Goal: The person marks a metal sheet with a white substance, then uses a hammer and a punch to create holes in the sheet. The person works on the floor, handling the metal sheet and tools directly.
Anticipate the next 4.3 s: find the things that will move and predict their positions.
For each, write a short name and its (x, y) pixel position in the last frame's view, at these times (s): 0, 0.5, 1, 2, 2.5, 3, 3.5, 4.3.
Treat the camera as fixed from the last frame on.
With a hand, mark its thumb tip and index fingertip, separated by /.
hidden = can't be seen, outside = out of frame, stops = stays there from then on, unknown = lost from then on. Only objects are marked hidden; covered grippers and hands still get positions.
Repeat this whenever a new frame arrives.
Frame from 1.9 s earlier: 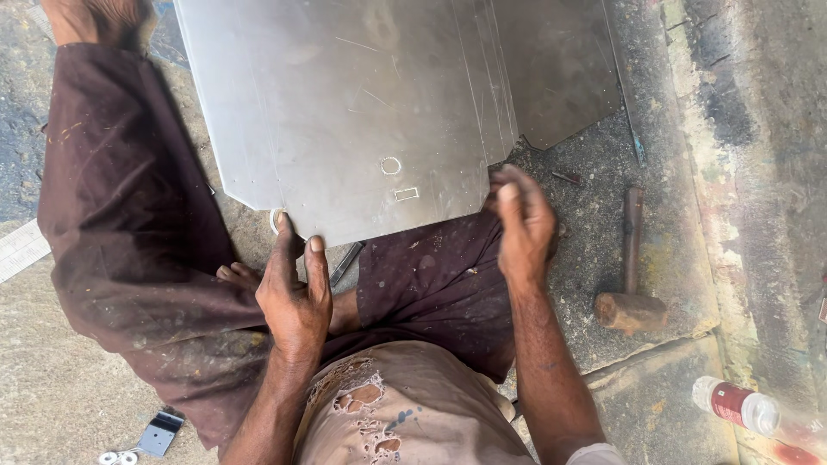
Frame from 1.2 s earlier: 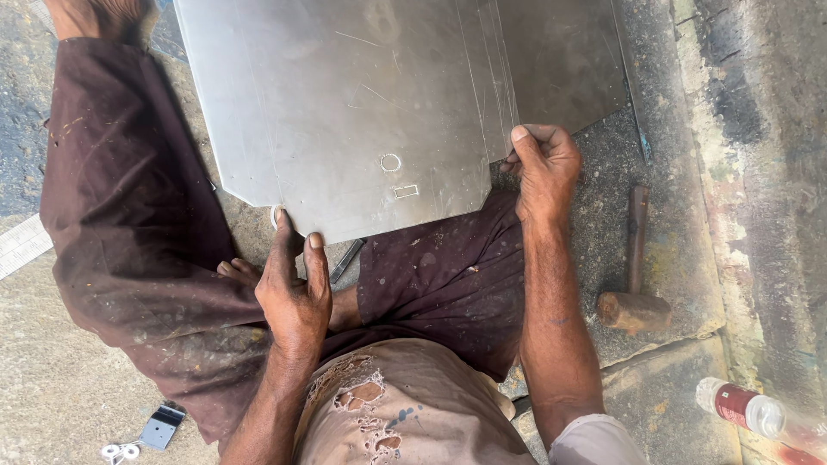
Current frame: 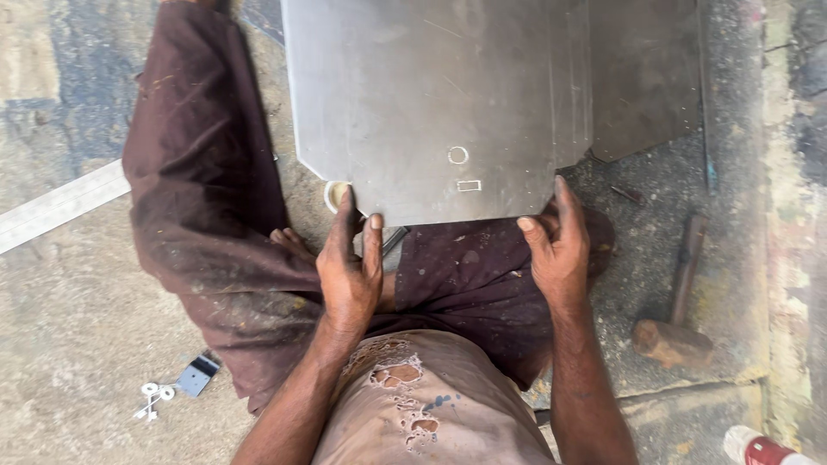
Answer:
notched metal sheet with circle and rectangle marks: (437, 80) (424, 84) (425, 95) (461, 72) (466, 73) (409, 80) (381, 83) (385, 85)
left hand: (380, 221)/(348, 188) (370, 235)/(342, 204) (367, 236)/(339, 208) (402, 239)/(352, 196) (380, 223)/(356, 197) (356, 239)/(334, 215) (327, 250)/(304, 224) (336, 247)/(309, 223)
right hand: (526, 218)/(561, 178) (514, 232)/(548, 195) (515, 233)/(547, 201) (528, 223)/(562, 193) (533, 223)/(557, 195) (511, 239)/(539, 209) (491, 249)/(515, 217) (495, 246)/(516, 214)

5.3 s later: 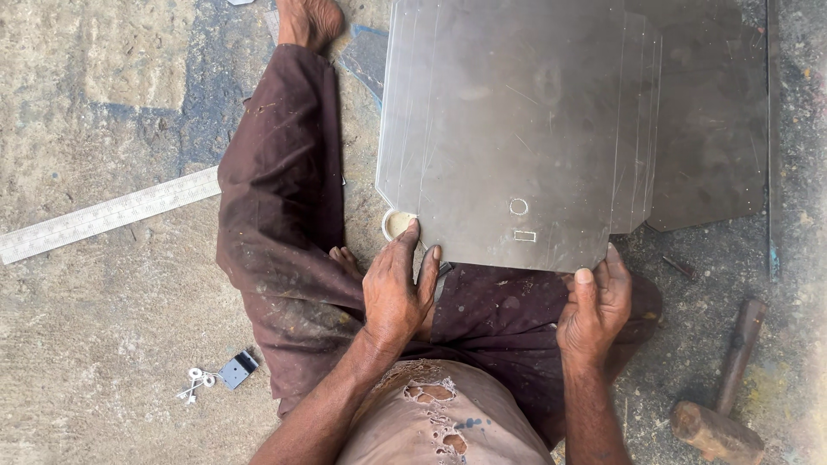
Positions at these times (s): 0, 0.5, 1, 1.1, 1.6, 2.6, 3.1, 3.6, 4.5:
notched metal sheet with circle and rectangle marks: (519, 114) (516, 113) (513, 109) (510, 110) (503, 111) (510, 119) stops
left hand: (434, 252)/(412, 226) (431, 249)/(412, 226) (422, 246)/(403, 223) (419, 247)/(400, 225) (411, 247)/(387, 226) (286, 237)/(261, 218) (279, 254)/(257, 232) (284, 256)/(263, 235) (288, 255)/(267, 233)
right hand: (583, 274)/(605, 245) (582, 272)/(605, 245) (575, 273)/(600, 246) (571, 274)/(596, 247) (561, 272)/(587, 246) (474, 314)/(466, 302) (423, 235)/(430, 222) (425, 227)/(430, 225) (411, 230)/(422, 225)

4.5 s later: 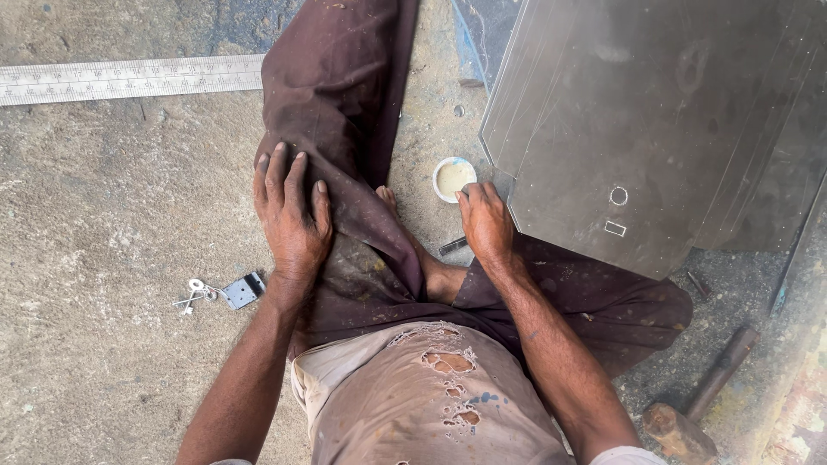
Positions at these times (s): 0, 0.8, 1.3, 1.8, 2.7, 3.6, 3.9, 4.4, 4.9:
thin marking stick: (460, 192) (453, 187) (457, 188) (468, 184) (474, 176) (564, 301) (644, 226) (611, 230) (609, 230)
left hand: (320, 185)/(301, 155) (324, 181)/(305, 153) (322, 181)/(302, 152) (324, 178)/(303, 149) (323, 174)/(301, 143) (449, 109)/(447, 65) (638, 122)/(662, 86) (627, 130)/(640, 111) (630, 131)/(641, 115)
right hand: (453, 187)/(463, 184) (449, 185)/(448, 175) (452, 186)/(455, 181) (466, 185)/(469, 178) (468, 173)/(473, 167) (581, 312)/(587, 306) (659, 240)/(670, 234) (625, 235)/(632, 227) (624, 235)/(632, 231)

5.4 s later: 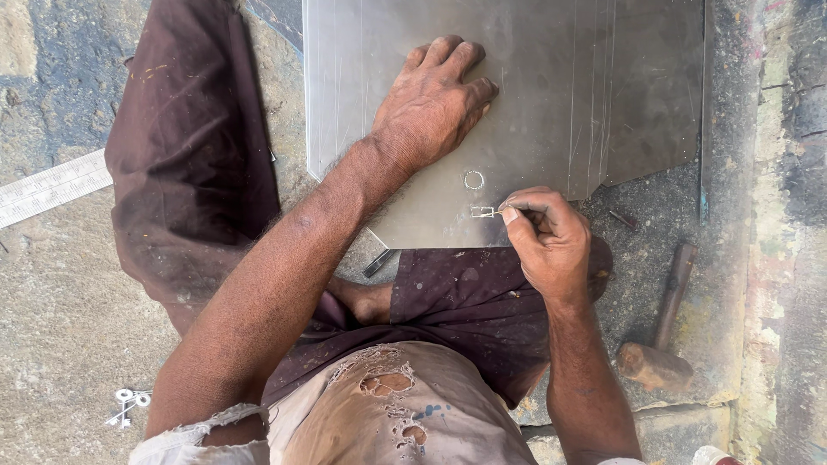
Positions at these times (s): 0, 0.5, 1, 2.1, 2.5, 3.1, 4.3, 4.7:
thin marking stick: (495, 213) (493, 199) (487, 206) (506, 191) (489, 177) (492, 173) (490, 170) (483, 171)
right hand: (510, 210)/(515, 207) (509, 198)/(513, 191) (498, 203)/(501, 197) (518, 189)/(523, 182) (501, 176)/(503, 166) (505, 168)/(507, 156) (498, 171)/(498, 163) (489, 173)/(490, 166)

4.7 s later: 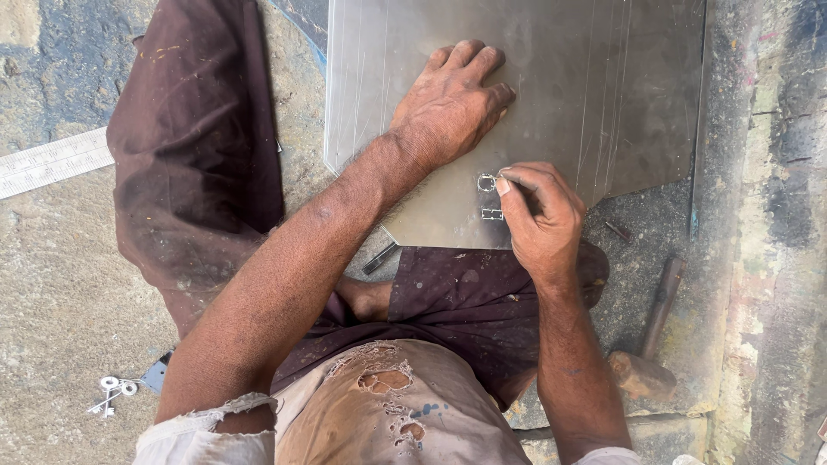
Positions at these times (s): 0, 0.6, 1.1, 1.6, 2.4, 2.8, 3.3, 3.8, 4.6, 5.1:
thin marking stick: (498, 180) (518, 196) (491, 194) (495, 188) (490, 174) (485, 178) (489, 175) (491, 177) (499, 180) (497, 180)
right hand: (503, 182)/(505, 175) (483, 213)/(485, 204) (497, 209)/(500, 203) (504, 193)/(508, 191) (501, 173)/(506, 167) (495, 182)/(501, 175) (498, 177)/(504, 172) (496, 184)/(503, 181) (509, 178)/(513, 175) (506, 179)/(512, 176)

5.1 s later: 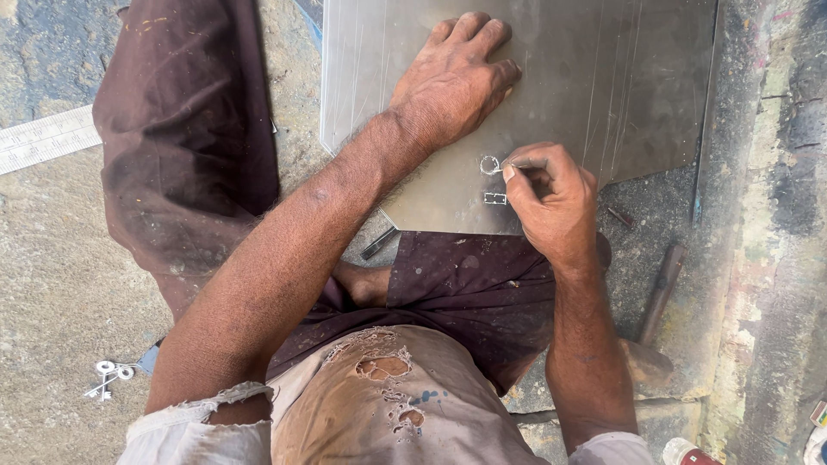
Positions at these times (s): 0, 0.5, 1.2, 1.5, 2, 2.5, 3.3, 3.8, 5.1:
thin marking stick: (503, 168) (504, 158) (506, 164) (502, 158) (497, 159) (493, 166) (506, 169) (506, 196) (509, 195)
right hand: (511, 167)/(518, 164) (511, 159)/(518, 156) (512, 162)/(518, 159) (506, 158)/(513, 155) (504, 158)/(511, 157) (500, 166)/(506, 165) (517, 171)/(523, 168) (515, 198)/(522, 194) (514, 197)/(521, 193)

